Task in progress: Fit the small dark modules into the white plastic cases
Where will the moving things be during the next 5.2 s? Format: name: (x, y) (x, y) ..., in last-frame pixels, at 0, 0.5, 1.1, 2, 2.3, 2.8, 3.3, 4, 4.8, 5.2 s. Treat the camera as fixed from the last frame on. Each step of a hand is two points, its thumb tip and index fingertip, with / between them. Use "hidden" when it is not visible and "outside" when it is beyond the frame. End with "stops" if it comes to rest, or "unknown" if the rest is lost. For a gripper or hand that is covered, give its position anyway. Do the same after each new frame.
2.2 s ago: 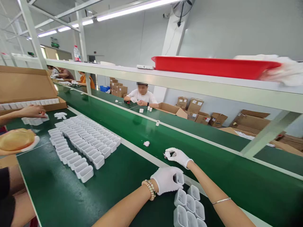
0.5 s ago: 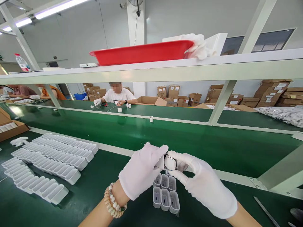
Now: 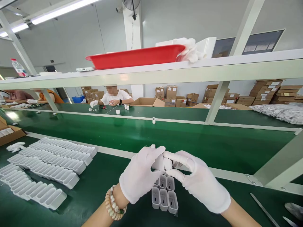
white plastic case: (159, 163) (161, 162) (163, 166) hidden (231, 155) (264, 163) stops
white plastic case: (167, 170) (167, 170) (167, 170) (167, 170) (167, 170) (164, 162) (161, 153) (164, 156) (166, 159) (168, 161)
small dark module with white pad: (133, 144) (133, 144) (133, 144) (133, 144) (133, 144) (190, 152) (182, 145) (173, 154) (172, 157) (172, 158)
left hand: (156, 170)/(165, 149) (158, 168)/(161, 149) (156, 170)/(166, 154) (158, 164)/(161, 154) (169, 171)/(165, 164) (168, 167)/(164, 161) (162, 156)/(161, 152) (163, 164)/(162, 150) (170, 164)/(163, 157) (167, 161)/(163, 158)
right hand: (167, 168)/(163, 168) (167, 169)/(163, 155) (168, 174)/(167, 156) (187, 142)/(185, 142) (195, 148)/(198, 146) (188, 153)/(189, 149) (182, 148)/(182, 144) (174, 165)/(170, 148) (174, 166)/(168, 154) (173, 166)/(169, 160)

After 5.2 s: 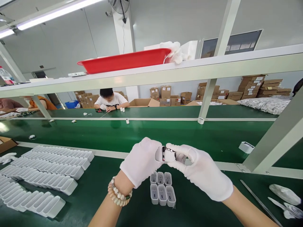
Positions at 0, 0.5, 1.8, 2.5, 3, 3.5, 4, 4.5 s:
white plastic case: (160, 154) (162, 154) hidden (194, 151) stops
white plastic case: (153, 178) (153, 178) (153, 178) (153, 178) (153, 178) (154, 175) (154, 166) (154, 159)
white plastic case: (160, 178) (160, 178) (160, 178) (160, 178) (160, 178) (161, 175) (159, 166) (159, 160)
white plastic case: (168, 178) (168, 178) (168, 178) (168, 178) (168, 178) (167, 177) (166, 167) (165, 160)
left hand: (162, 157)/(159, 155) (166, 161)/(162, 154) (156, 154)/(153, 162) (158, 157)/(154, 164) unknown
right hand: (168, 161)/(164, 156) (166, 162)/(164, 147) unknown

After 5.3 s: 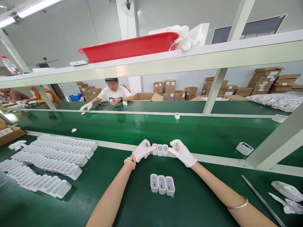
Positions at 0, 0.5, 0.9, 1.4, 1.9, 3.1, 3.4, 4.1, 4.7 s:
left hand: (157, 148)/(150, 148) (159, 156)/(156, 146) (159, 156)/(157, 147) (158, 154)/(157, 144) (159, 155)/(157, 145) (160, 154)/(158, 144) stops
right hand: (167, 149)/(170, 147) (165, 154)/(165, 144) (165, 154)/(165, 147) (165, 153)/(165, 146) (164, 154)/(164, 148) (166, 154)/(164, 145) stops

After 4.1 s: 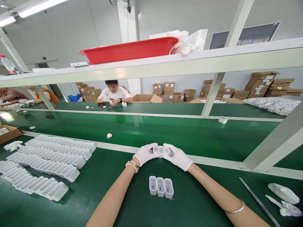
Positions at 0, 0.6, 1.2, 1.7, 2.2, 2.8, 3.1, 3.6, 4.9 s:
white plastic case: (156, 151) (156, 150) (157, 151) (161, 150) (163, 150) (160, 143) stops
small dark module with white pad: (109, 136) (109, 136) (109, 136) (109, 136) (108, 145) hidden hidden hidden hidden
left hand: (160, 157)/(158, 145) (161, 157)/(158, 146) (162, 158)/(160, 151) (165, 156)/(162, 152) (166, 158)/(163, 154) (162, 150)/(163, 141) (156, 147)/(162, 136) (152, 146)/(160, 143) (161, 149)/(162, 138)
right hand: (165, 157)/(163, 147) (165, 157)/(163, 147) (166, 157)/(165, 147) (161, 143)/(159, 137) (136, 140)/(136, 138) (166, 143)/(164, 131) (169, 147)/(166, 133) (167, 150)/(163, 137) (164, 149)/(160, 131)

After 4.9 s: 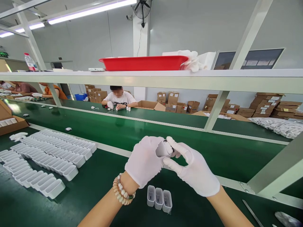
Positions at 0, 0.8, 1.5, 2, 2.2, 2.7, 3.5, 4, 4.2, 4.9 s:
white plastic case: hidden hidden (199, 156) (188, 158) (188, 161) (190, 153) hidden (179, 143) (183, 150) (199, 157)
small dark module with white pad: (169, 148) (174, 151) (179, 159) (179, 163) (178, 168) (175, 158) hidden hidden hidden hidden
left hand: (163, 158)/(165, 147) (170, 158)/(169, 144) (170, 168)/(176, 163) (172, 172)/(172, 170) (168, 170)/(167, 173) (167, 162)/(169, 160) (165, 157)/(169, 152) (156, 152)/(155, 142) (153, 157)/(154, 155) (163, 171)/(161, 155)
right hand: (166, 158)/(164, 139) (167, 157)/(165, 148) (175, 155)/(174, 161) (174, 164)/(176, 163) (175, 169)/(168, 155) (176, 156)/(171, 148) (170, 145)/(165, 161) (170, 144)/(171, 142) (175, 150)/(176, 148) (177, 152)/(177, 149)

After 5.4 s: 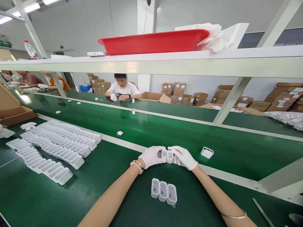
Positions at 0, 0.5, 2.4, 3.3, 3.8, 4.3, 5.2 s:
white plastic case: (164, 154) (164, 155) hidden (161, 147) (161, 146) (162, 147) (173, 139)
small dark module with white pad: (120, 133) (120, 133) (160, 135) (194, 154) (193, 154) (186, 154) hidden
left hand: (167, 163)/(166, 152) (167, 164)/(165, 158) unknown
right hand: (172, 149)/(169, 150) (171, 149)/(169, 152) (161, 140)/(160, 133) (176, 158)/(167, 142) (175, 157)/(167, 142) (172, 158)/(166, 143) (172, 137)/(176, 143)

